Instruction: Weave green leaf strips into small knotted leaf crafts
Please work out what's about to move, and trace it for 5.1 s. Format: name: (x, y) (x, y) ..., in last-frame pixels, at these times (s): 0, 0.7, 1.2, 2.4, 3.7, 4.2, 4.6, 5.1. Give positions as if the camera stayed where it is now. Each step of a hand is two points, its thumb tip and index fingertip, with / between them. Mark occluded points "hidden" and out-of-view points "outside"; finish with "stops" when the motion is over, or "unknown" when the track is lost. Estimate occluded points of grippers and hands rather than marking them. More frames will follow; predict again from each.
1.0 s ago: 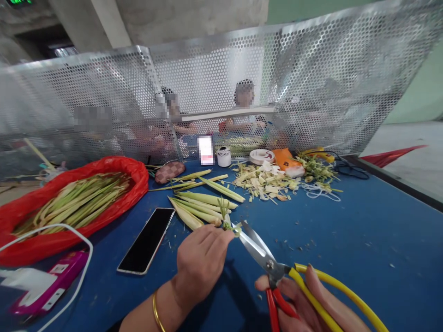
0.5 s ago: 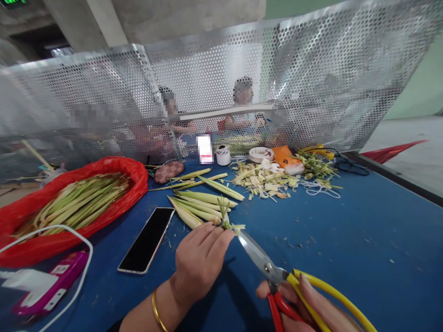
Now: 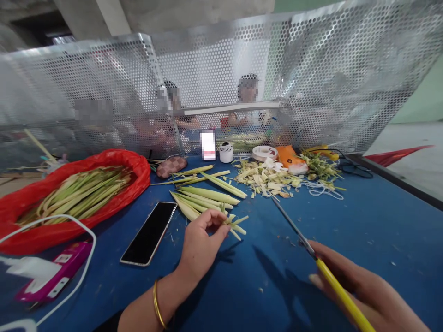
scissors with red and yellow handles: (318, 261) (317, 276) (316, 277) (325, 246) (318, 237) stops
small woven green leaf knot: (232, 224) (240, 232) (242, 234) (240, 234) (241, 237) (244, 240) (245, 242) (245, 246)
left hand: (229, 225)/(227, 222) (232, 235)/(238, 235) (234, 237)/(240, 239) (234, 236)/(237, 234) (244, 239)/(236, 232) (245, 243)/(241, 237) (246, 244)/(243, 241) (247, 245)/(244, 244)
right hand: (311, 279)/(301, 247) (317, 289)/(293, 248) (323, 293)/(295, 256) (325, 247)/(315, 228) (249, 227)/(252, 237) (242, 240)/(252, 245) (242, 244)/(256, 245) (243, 243)/(249, 235)

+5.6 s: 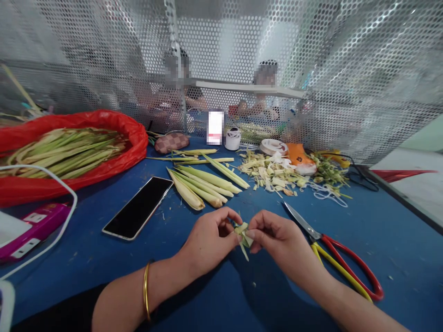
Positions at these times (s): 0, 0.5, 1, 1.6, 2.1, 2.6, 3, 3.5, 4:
small woven green leaf knot: (243, 235) (245, 245) (251, 253) (254, 248) (254, 244) (242, 230) (242, 233) (232, 215) (237, 216)
left hand: (245, 235)/(242, 227) (240, 247)/(244, 224) (241, 264)/(244, 273) (250, 256)/(249, 271) (263, 248)/(252, 262) (256, 233)/(249, 241) (251, 238)/(246, 244) (242, 215)/(240, 221) (250, 226)/(245, 231)
right hand: (247, 230)/(251, 237) (245, 232)/(245, 240) (247, 230)/(247, 238) (249, 218)/(254, 230) (248, 218)/(247, 228) (247, 217)/(249, 227) (251, 215)/(255, 228) (255, 208)/(256, 217) (228, 238)/(226, 247)

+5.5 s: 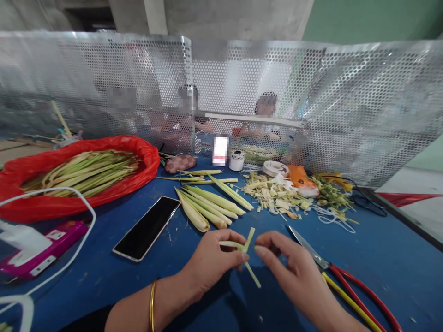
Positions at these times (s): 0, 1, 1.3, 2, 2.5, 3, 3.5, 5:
small woven green leaf knot: (244, 251) (258, 274) (257, 279) (258, 285) (256, 277) (251, 269) (244, 236) (241, 244)
left hand: (249, 257)/(246, 244) (267, 301)/(263, 289) (254, 297)/(242, 299) (267, 281)/(267, 300) (264, 269)/(263, 288) (260, 268)/(258, 280) (251, 244)/(252, 236) (254, 247)/(247, 239)
right hand: (256, 245)/(256, 255) (251, 256)/(253, 262) (254, 251)/(259, 260) (249, 257)/(256, 266) (257, 242)/(254, 247) (254, 245)/(259, 257) (252, 265)/(246, 271) (254, 252)/(252, 261)

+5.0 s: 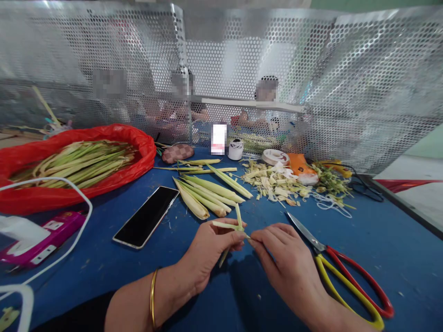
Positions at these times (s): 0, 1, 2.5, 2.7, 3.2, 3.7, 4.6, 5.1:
small woven green leaf knot: (239, 231) (250, 248) (254, 265) (253, 261) (245, 241) (244, 237) (242, 224) (247, 234)
left hand: (253, 233)/(246, 226) (260, 249)/(259, 257) (257, 263)/(238, 274) (258, 257)/(242, 275) (258, 242)/(253, 246) (251, 225)/(250, 246) (248, 226)/(250, 220) (254, 239)/(253, 229)
right hand: (253, 238)/(251, 246) (251, 232)/(258, 248) (251, 238)/(257, 249) (252, 232)/(253, 242) (250, 231)/(246, 233) (269, 222)/(262, 216) (260, 222)/(257, 225) (238, 253)/(239, 276)

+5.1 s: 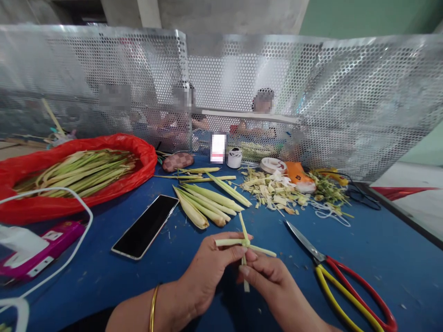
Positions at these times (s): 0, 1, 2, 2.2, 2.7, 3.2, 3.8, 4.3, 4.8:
small woven green leaf knot: (246, 243) (248, 253) (259, 277) (255, 266) (251, 259) (245, 235) (244, 244) (252, 243) (255, 229)
left hand: (253, 248)/(253, 238) (255, 251)/(256, 257) (266, 282)/(246, 302) (260, 254)/(253, 286) (260, 255)/(259, 272) (241, 222)/(248, 236) (250, 241)/(247, 240) (242, 233)/(240, 227) (240, 225)/(243, 240)
right hand: (238, 263)/(239, 287) (255, 239)/(253, 243) (255, 250)/(258, 264) (258, 238)/(256, 243) (254, 239)/(258, 255) (261, 234)/(260, 249) (267, 233)/(261, 226) (260, 235)/(265, 245) (265, 232)/(267, 238)

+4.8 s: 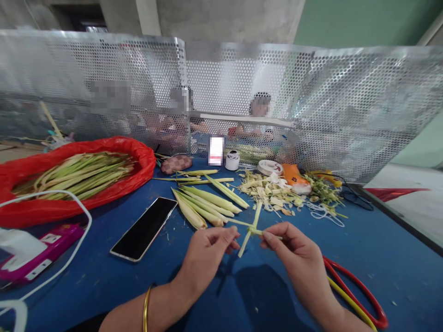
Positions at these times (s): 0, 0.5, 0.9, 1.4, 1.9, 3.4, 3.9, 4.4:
small woven green leaf knot: (253, 230) (239, 245) (242, 257) (253, 273) (244, 252) (248, 254) (247, 252) (240, 242)
left hand: (238, 225)/(241, 241) (249, 241)/(246, 242) (253, 252)/(251, 261) (257, 274)/(250, 302) (252, 248)/(260, 257) (253, 261)/(254, 240) (257, 254)/(254, 244) (245, 244)/(244, 237)
right hand: (262, 232)/(264, 239) (249, 250)/(249, 262) (261, 246)/(254, 246) (252, 256)/(256, 268) (257, 269)/(246, 261) (246, 249)/(247, 256) (248, 248)/(247, 253) (258, 253)/(248, 253)

